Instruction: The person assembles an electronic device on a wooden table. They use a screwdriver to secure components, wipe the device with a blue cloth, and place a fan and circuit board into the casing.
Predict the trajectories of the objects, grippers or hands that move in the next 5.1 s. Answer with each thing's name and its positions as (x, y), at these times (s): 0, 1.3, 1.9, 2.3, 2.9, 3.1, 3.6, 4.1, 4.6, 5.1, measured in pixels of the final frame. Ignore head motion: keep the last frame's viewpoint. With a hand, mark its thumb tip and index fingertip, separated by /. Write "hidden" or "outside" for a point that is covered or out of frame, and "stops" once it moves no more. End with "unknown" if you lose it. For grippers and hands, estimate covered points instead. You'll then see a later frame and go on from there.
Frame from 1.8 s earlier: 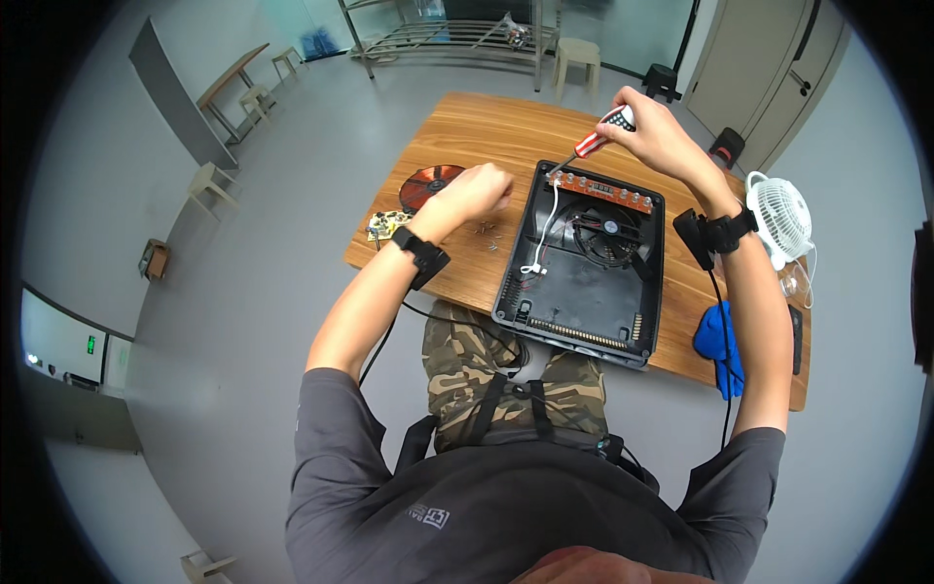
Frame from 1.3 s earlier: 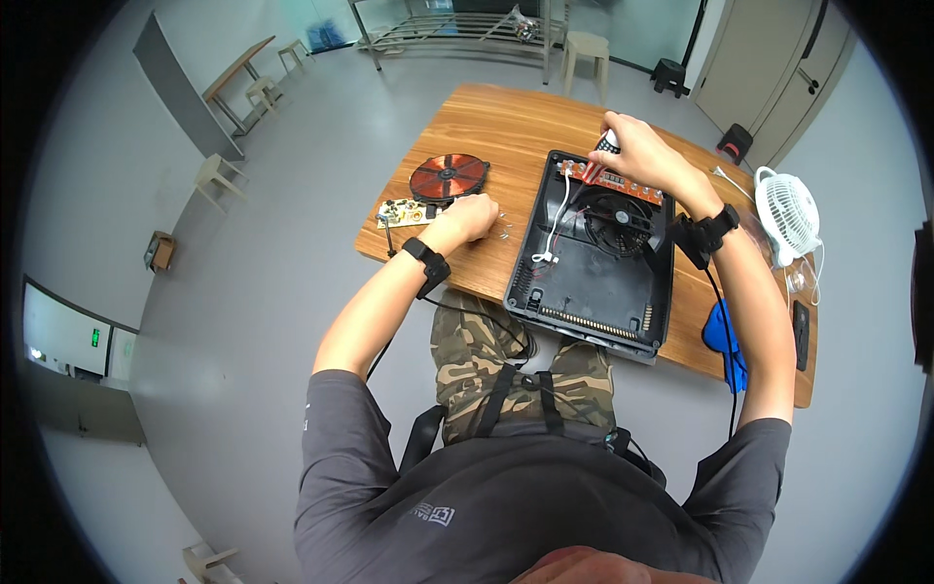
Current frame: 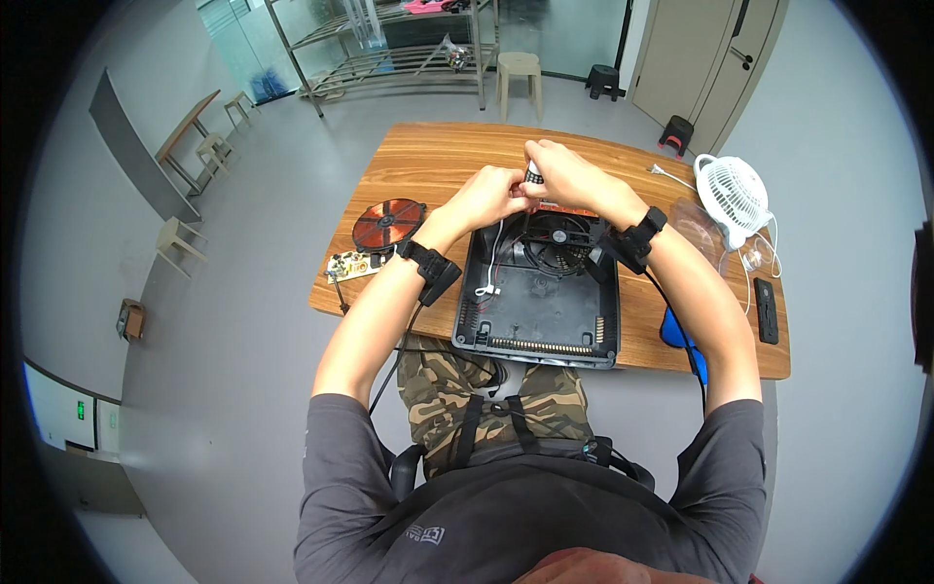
right hand: (527, 186)/(538, 165) (519, 172)/(541, 171) (517, 163)/(531, 155) (514, 163)/(543, 164) (521, 159)/(541, 161) (516, 164)/(528, 158) (513, 167)/(533, 165) (522, 156)/(546, 158) (513, 161)/(546, 169) (523, 171)/(544, 163)

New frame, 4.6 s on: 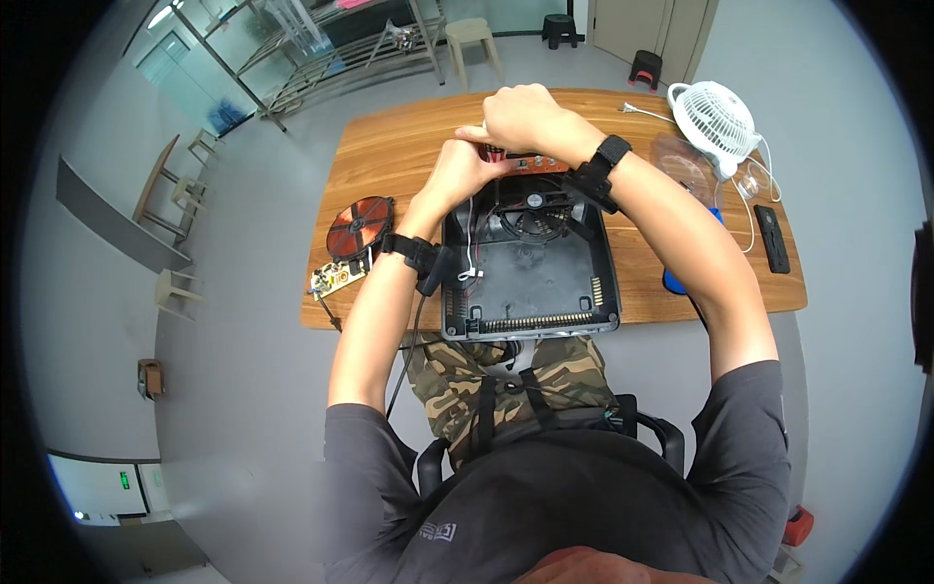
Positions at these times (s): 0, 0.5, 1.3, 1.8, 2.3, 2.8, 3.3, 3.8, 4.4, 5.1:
screwdriver with red, white and black handle: (490, 150) (490, 137) (490, 138) (481, 140) (475, 142) (405, 185) (423, 171) (434, 176) (427, 173) (470, 166)
left hand: (512, 165)/(495, 153) (502, 167)/(492, 163) (508, 177)/(497, 163) (503, 178)/(494, 165) (505, 180)/(494, 170) (518, 174)/(496, 163) (508, 170)/(505, 154) (487, 195)/(488, 186) (431, 212)/(434, 209) (424, 251)/(420, 245)
right hand: (465, 132)/(504, 132) (479, 140)/(501, 126) (478, 152)/(483, 128) (472, 157)/(483, 132) (479, 156)/(492, 131) (473, 136)/(506, 115) (480, 137)/(498, 110) (489, 126)/(510, 114) (488, 115)/(511, 107) (521, 115)/(543, 108)

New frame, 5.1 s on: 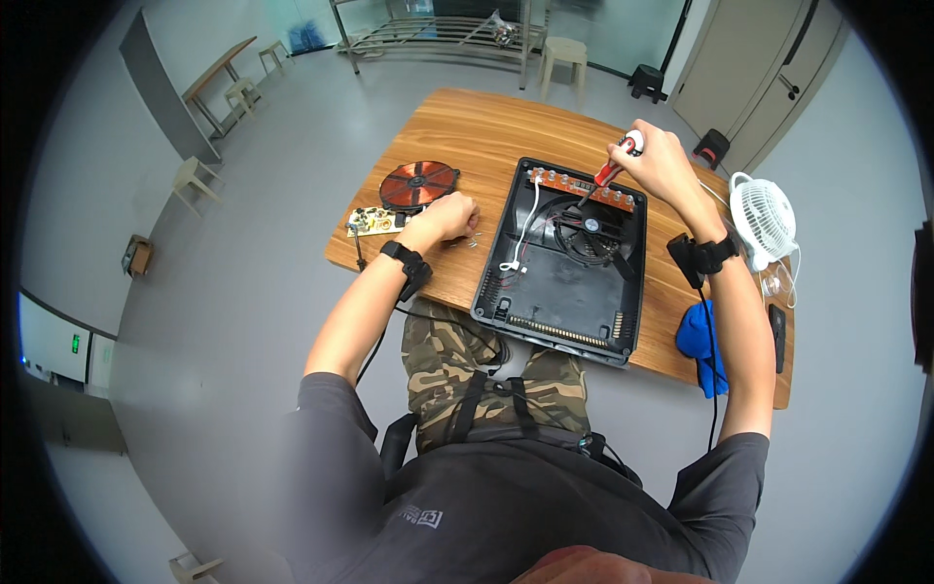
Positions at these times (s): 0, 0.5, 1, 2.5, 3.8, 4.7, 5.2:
screwdriver with red, white and black handle: (611, 168) (699, 197) (690, 250) (667, 282) stops
black cooling fan: (591, 229) (591, 229) (591, 228) (590, 228) (445, 200) (472, 153) (474, 150)
left hand: (467, 233)/(466, 226) (538, 216)/(536, 206) (560, 218)/(558, 209) (558, 224)/(565, 211) (416, 205)/(422, 188) (448, 158)/(454, 144) (449, 155)/(456, 142)
right hand: (614, 146)/(632, 149) (702, 193)/(724, 193) (690, 251)/(711, 249) (608, 242)/(616, 229) (475, 209)/(486, 192) (495, 165)/(499, 155) (506, 159)/(517, 148)

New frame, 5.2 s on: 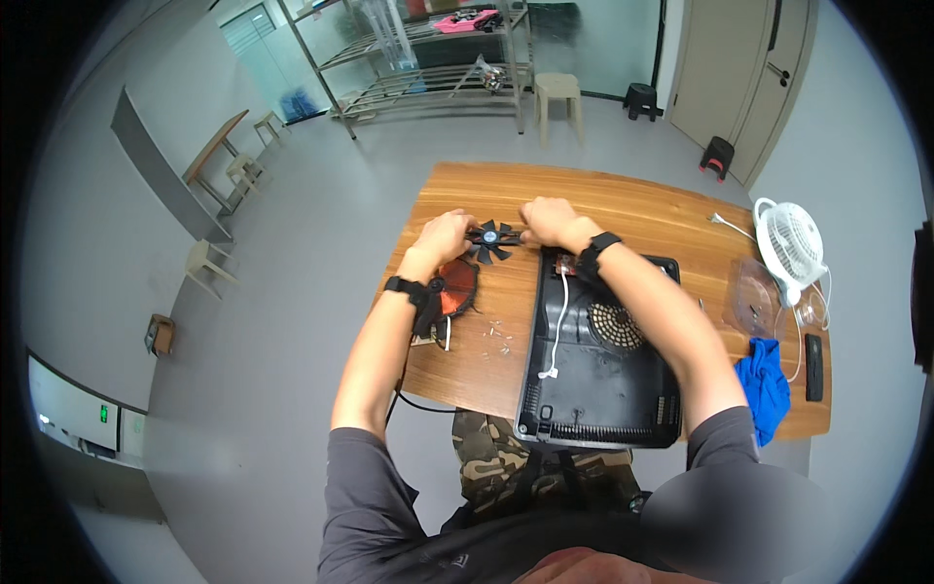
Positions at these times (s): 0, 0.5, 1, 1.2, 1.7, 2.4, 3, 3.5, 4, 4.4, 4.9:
screwdriver with red, white and black handle: (702, 307) (702, 307) (695, 334) (699, 315) (711, 235) (667, 229) (664, 229) (661, 230) (663, 231) stops
left hand: (465, 245)/(470, 229) (533, 303)/(534, 291) (566, 313)/(566, 301) (563, 315)/(566, 300) (597, 280)/(595, 266) (678, 262)/(672, 243) (679, 262)/(669, 244) (676, 263)/(665, 248) (677, 263)/(662, 246) (682, 261)/(669, 241) (681, 253)/(670, 234)
right hand: (525, 241)/(534, 226) (679, 303)/(692, 298) (692, 364)/(711, 342) (708, 343)/(721, 332) (725, 241)/(735, 234) (684, 232)/(693, 221) (681, 230)/(690, 219) (680, 236)/(683, 215) (677, 218)/(683, 217) (677, 220)/(681, 215) (678, 211)/(691, 213)

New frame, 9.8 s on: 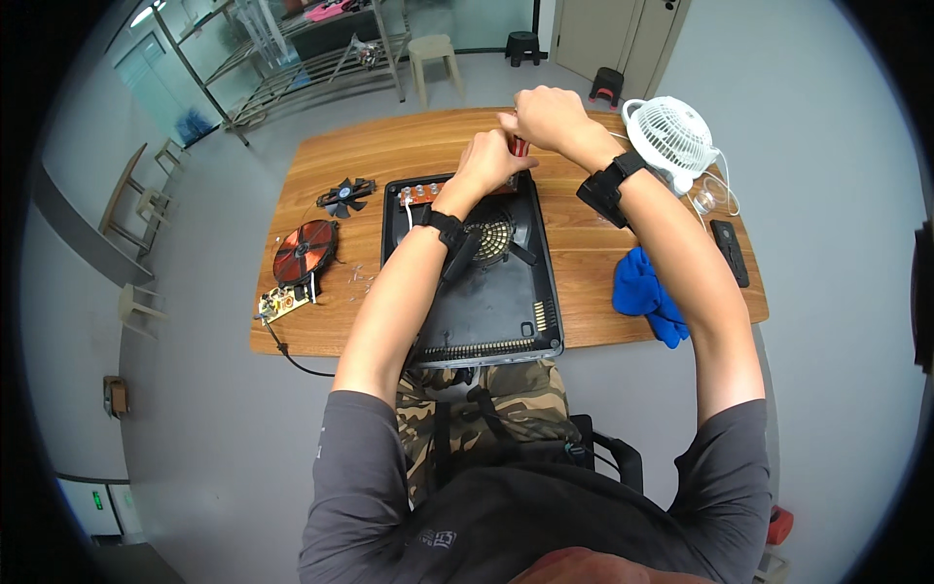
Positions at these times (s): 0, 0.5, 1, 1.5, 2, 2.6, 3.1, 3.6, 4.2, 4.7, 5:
left hand: (530, 163)/(511, 151) (527, 168)/(511, 158) (532, 169)/(515, 160) (532, 170)/(514, 159) (537, 167)/(515, 154) (530, 170)/(510, 159) (528, 168)/(508, 160) (511, 183)/(502, 173) (510, 178)/(506, 170) (510, 191)/(501, 184) (499, 188)/(493, 185)
right hand: (502, 116)/(526, 114) (505, 127)/(523, 120) (509, 134)/(532, 125) (504, 137)/(519, 122) (510, 132)/(531, 113) (510, 131)/(536, 121) (506, 137)/(535, 116) (509, 133)/(531, 111) (511, 123)/(531, 112) (512, 110)/(536, 105) (508, 109)/(533, 106)

